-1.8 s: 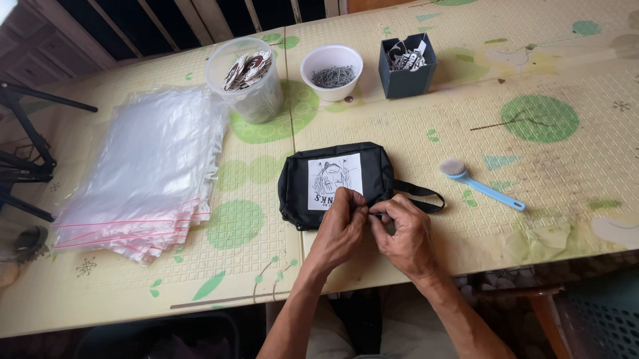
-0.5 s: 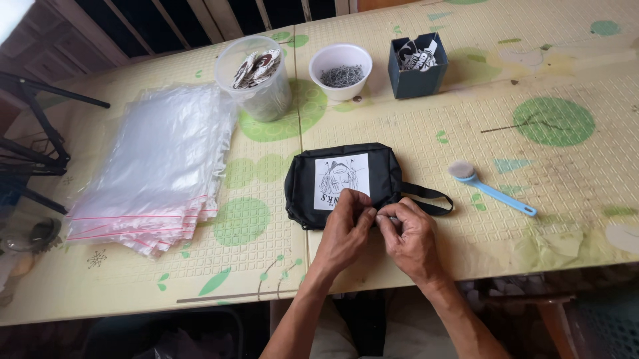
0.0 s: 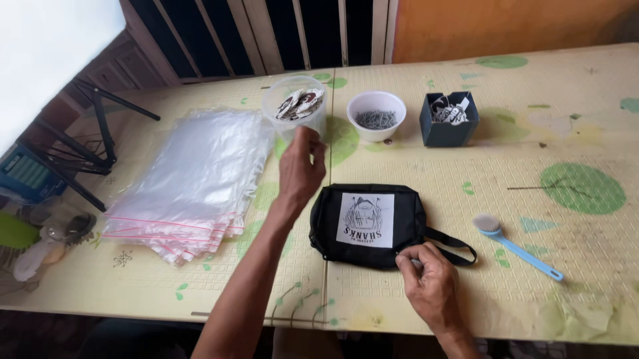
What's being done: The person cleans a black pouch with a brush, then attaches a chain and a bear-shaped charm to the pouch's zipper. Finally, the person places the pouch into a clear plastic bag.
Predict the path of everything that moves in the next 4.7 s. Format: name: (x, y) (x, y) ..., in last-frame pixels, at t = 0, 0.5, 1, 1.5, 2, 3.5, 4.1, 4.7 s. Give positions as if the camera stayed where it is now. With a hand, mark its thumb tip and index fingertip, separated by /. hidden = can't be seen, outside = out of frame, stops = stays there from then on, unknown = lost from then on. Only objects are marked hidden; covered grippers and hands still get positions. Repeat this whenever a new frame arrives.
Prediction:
brown bear-shaped charm: hidden hidden (274, 88) (355, 199) (383, 241) (405, 249) (398, 215) (395, 215)
left hand: (316, 146)/(316, 140) (286, 108)/(279, 105) (257, 91)/(254, 93) (351, 217)/(355, 197) (374, 251)/(378, 248) (387, 263)/(401, 244) (396, 246)/(395, 221) (395, 244)/(392, 223)
right hand: (402, 257)/(401, 265) (402, 256)/(402, 263) (402, 257)/(401, 263) (402, 254)/(401, 261) (405, 250)/(405, 253) (410, 252)/(410, 257) (402, 251)/(403, 257) (401, 253)/(402, 251)

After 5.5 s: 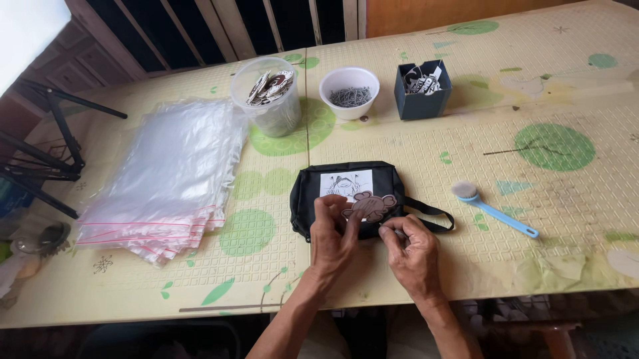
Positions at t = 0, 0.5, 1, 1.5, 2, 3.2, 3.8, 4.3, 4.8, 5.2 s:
brown bear-shaped charm: (369, 207) (354, 217) (374, 219) (376, 220) (379, 224) (379, 225) (384, 206) (379, 208) stops
thin metal ball chain: (389, 230) (395, 224) (390, 221) (388, 221) (391, 224) (387, 227) hidden hidden (383, 227) (393, 246)
left hand: (360, 212)/(342, 206) (352, 225)/(345, 217) (362, 225)/(372, 222) (362, 226)/(373, 222) (358, 235)/(373, 227) (382, 223)/(383, 214) (391, 225)/(386, 228) (384, 228)/(383, 232) (380, 230)/(383, 218) (382, 231)/(386, 227)
right hand: (386, 228)/(383, 235) (388, 224)/(387, 225) (386, 222)/(387, 224) (384, 222)/(385, 225) (387, 224)/(387, 227) (389, 225)/(387, 227) (389, 229)/(390, 228) (391, 229)/(385, 227) (389, 227)/(387, 228) (397, 224)/(397, 227)

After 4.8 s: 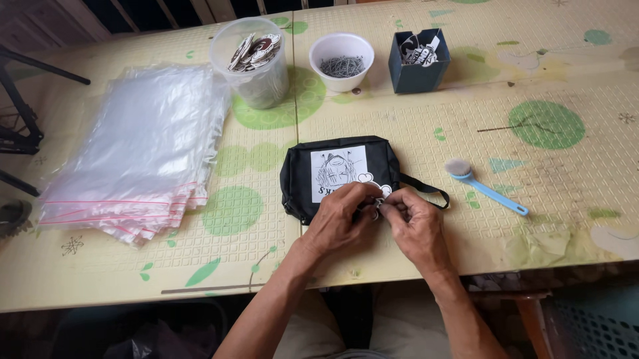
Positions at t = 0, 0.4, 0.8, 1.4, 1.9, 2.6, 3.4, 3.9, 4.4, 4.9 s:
thin metal ball chain: (378, 204) (388, 224) (378, 219) (381, 218) (380, 221) (378, 215) (380, 225) (378, 223) (382, 208) (386, 206)
left hand: (376, 208)/(380, 196) (378, 209)/(382, 204) (379, 207)/(383, 203) (377, 200)/(379, 200) (375, 199)/(374, 198) (375, 194)/(374, 198) (382, 193)/(376, 181) (378, 199)/(373, 184) (377, 196)/(377, 186) (375, 195)/(378, 186)
right hand: (385, 205)/(382, 206) (393, 202)/(392, 204) (390, 202)/(389, 203) (393, 210)/(392, 201) (387, 222)/(385, 210) (388, 213)/(388, 214) (391, 214)/(388, 209) (384, 219)/(382, 219) (394, 211)/(393, 210) (397, 204)/(395, 204)

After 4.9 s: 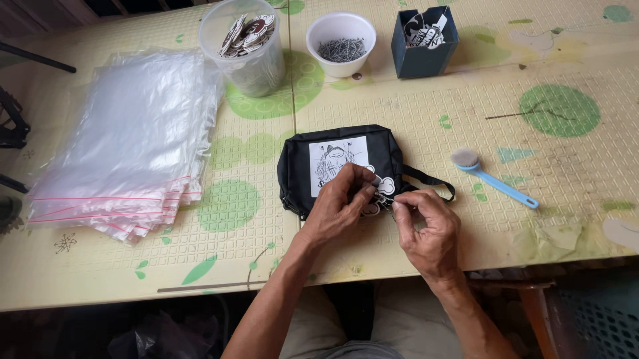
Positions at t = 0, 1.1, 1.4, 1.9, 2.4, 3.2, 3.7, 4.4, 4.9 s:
brown bear-shaped charm: (376, 186) (378, 189) (375, 190) (375, 189) (376, 189) (376, 201) (376, 192) stops
thin metal ball chain: (386, 201) (389, 205) (387, 213) (393, 219) (395, 209) (388, 197) (393, 211) (389, 245) (385, 246)
left hand: (375, 190)/(378, 181) (374, 194)/(374, 180) (370, 188)/(368, 176) (365, 185)/(365, 180) (367, 188)/(368, 181) (382, 207)/(377, 180) stops
right hand: (398, 199)/(396, 199) (387, 210)/(402, 199) (393, 220)/(398, 211) (409, 236)/(406, 237) (429, 205)/(425, 206) (387, 187)/(383, 194) (405, 195)/(402, 183) (400, 210)/(387, 217) (396, 206)/(383, 216)

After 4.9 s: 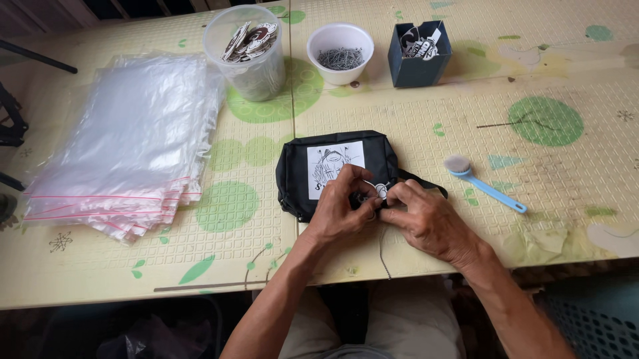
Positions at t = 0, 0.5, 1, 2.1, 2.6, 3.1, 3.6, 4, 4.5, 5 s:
brown bear-shaped charm: (370, 193) (370, 187) (370, 180) (371, 187) (373, 191) (371, 192) (373, 191) (372, 191) (369, 191) (363, 187)
thin metal ball chain: (381, 245) (374, 244) (373, 242) (372, 222) (381, 221) (387, 222) stops
left hand: (378, 205)/(371, 180) (373, 195)/(367, 180) (375, 199)/(365, 179) (372, 198)/(361, 181) (375, 195)/(368, 184) (374, 203)/(369, 187) (371, 206)/(368, 192) (371, 204)/(368, 192) (371, 202)/(370, 193) (375, 203)/(374, 198)
right hand: (392, 207)/(380, 217) (383, 204)/(372, 214) (380, 202)/(365, 211) (384, 197)/(380, 196) (388, 196)/(382, 199) stops

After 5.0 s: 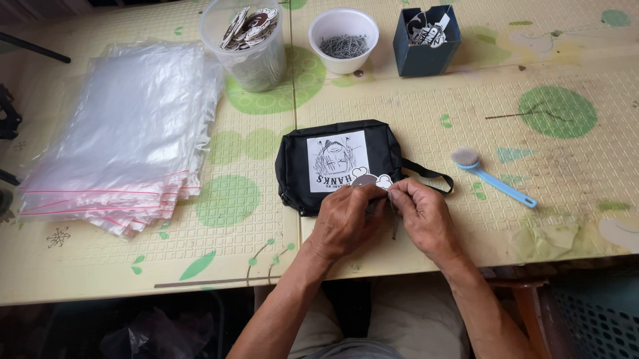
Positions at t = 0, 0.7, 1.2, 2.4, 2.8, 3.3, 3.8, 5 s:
thin metal ball chain: (393, 218) (394, 205) (399, 216) (391, 197) (393, 197) (393, 199) hidden hidden
left hand: (381, 199)/(380, 194) (369, 195)/(370, 184) (381, 203)/(374, 177) (372, 197)/(370, 193) (377, 195)/(375, 196) (369, 188)/(374, 189) (368, 186)/(374, 187) (363, 195)/(356, 167)
right hand: (393, 190)/(384, 196) (398, 194)/(393, 193) (398, 192)/(394, 191) (402, 196)/(398, 198) (402, 200)/(397, 200) (399, 204)/(396, 207) (400, 207)/(401, 216) (384, 193)/(392, 162)

